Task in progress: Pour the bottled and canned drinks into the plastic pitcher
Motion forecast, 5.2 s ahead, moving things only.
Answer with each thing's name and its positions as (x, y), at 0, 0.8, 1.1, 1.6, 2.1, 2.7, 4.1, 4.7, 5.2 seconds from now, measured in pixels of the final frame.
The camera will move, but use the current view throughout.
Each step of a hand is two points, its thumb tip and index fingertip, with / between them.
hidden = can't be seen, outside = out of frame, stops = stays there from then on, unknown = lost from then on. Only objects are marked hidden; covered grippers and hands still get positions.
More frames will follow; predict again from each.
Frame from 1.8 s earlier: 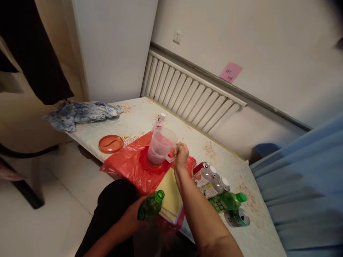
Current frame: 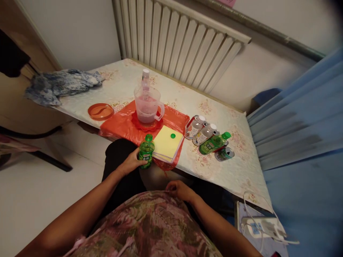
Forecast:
green plastic tea bottle: (146, 151) (146, 152) (145, 153) (151, 155) (163, 158) (167, 159) (183, 156) (219, 161) (223, 155)
green bottle cap: (173, 136) (173, 136) (171, 135) (169, 140) (178, 148) (183, 151) (196, 145) (237, 154) (239, 150)
left hand: (149, 161)/(148, 148) (148, 160)/(147, 148) (147, 161)/(147, 148) (149, 165)/(152, 150) (158, 169)/(163, 157) (164, 169)/(167, 159) (179, 168)/(185, 152) (172, 142)/(172, 140) (167, 140)/(167, 139)
right hand: (168, 193)/(166, 193) (179, 147)/(178, 144) (171, 138)/(171, 134) (171, 142)/(166, 137) (178, 153)/(175, 146) (181, 154)/(177, 151) (180, 166)/(182, 154) (216, 165)/(221, 160) (221, 158)/(226, 156)

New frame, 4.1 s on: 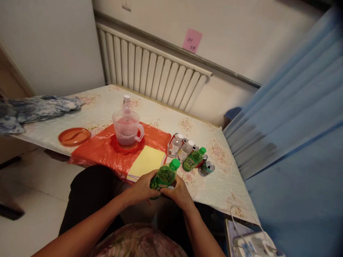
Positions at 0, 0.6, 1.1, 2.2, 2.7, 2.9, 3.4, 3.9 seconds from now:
green plastic tea bottle: (163, 178) (202, 177) (206, 170) (203, 169) stops
green bottle cap: (175, 164) (216, 169) (218, 163) (214, 161) stops
left hand: (159, 193)/(165, 173) (153, 163)/(154, 161) (149, 161)/(149, 160) stops
right hand: (159, 190)/(162, 176) (197, 183)/(201, 177) (203, 174)/(207, 171) (197, 179)/(202, 174) (198, 178)/(202, 173) (198, 178)/(202, 174) (206, 180)/(209, 176) (206, 179)/(207, 174)

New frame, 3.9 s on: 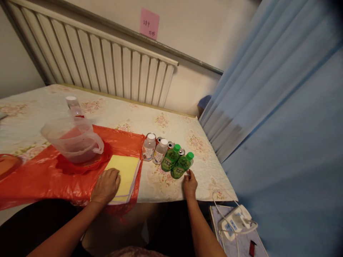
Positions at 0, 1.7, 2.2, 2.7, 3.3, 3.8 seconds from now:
clear bottle with red and white label: (75, 109) (75, 109) (75, 109) (74, 118) (112, 133) (115, 164)
white bottle cap: (71, 99) (71, 99) (71, 99) (81, 105) (127, 116) (116, 148)
right hand: (187, 176)/(188, 169) (119, 148)/(119, 149) (67, 108)/(59, 94) (74, 107)/(72, 105) (116, 119)/(112, 116) (103, 152)/(104, 145)

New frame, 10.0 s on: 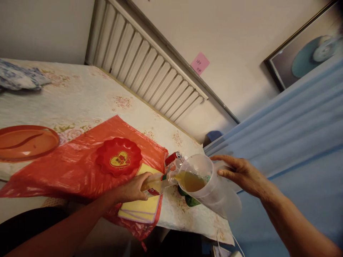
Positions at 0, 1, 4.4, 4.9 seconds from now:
translucent plastic pitcher: (209, 186) (209, 186) (130, 141) (130, 141)
right hand: (215, 170)/(209, 162) (214, 170)/(209, 161) (178, 169)/(173, 160) (175, 168)/(167, 161)

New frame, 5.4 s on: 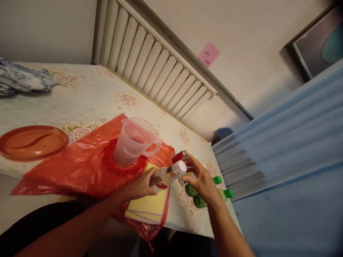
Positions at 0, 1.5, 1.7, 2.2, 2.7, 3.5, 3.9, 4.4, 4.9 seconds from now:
clear bottle with red and white label: hidden (224, 217) (232, 223) (235, 220) (230, 210) (224, 209) stops
white bottle cap: hidden (248, 211) (259, 220) (254, 216) (245, 205) (240, 204) stops
right hand: (179, 176)/(183, 155) (219, 219)/(222, 213) (229, 227)/(231, 220) (229, 221)/(230, 214) (224, 211)/(225, 205) (220, 222)/(219, 214) (195, 218)/(190, 215) (159, 191)/(163, 177) (159, 190)/(163, 178)

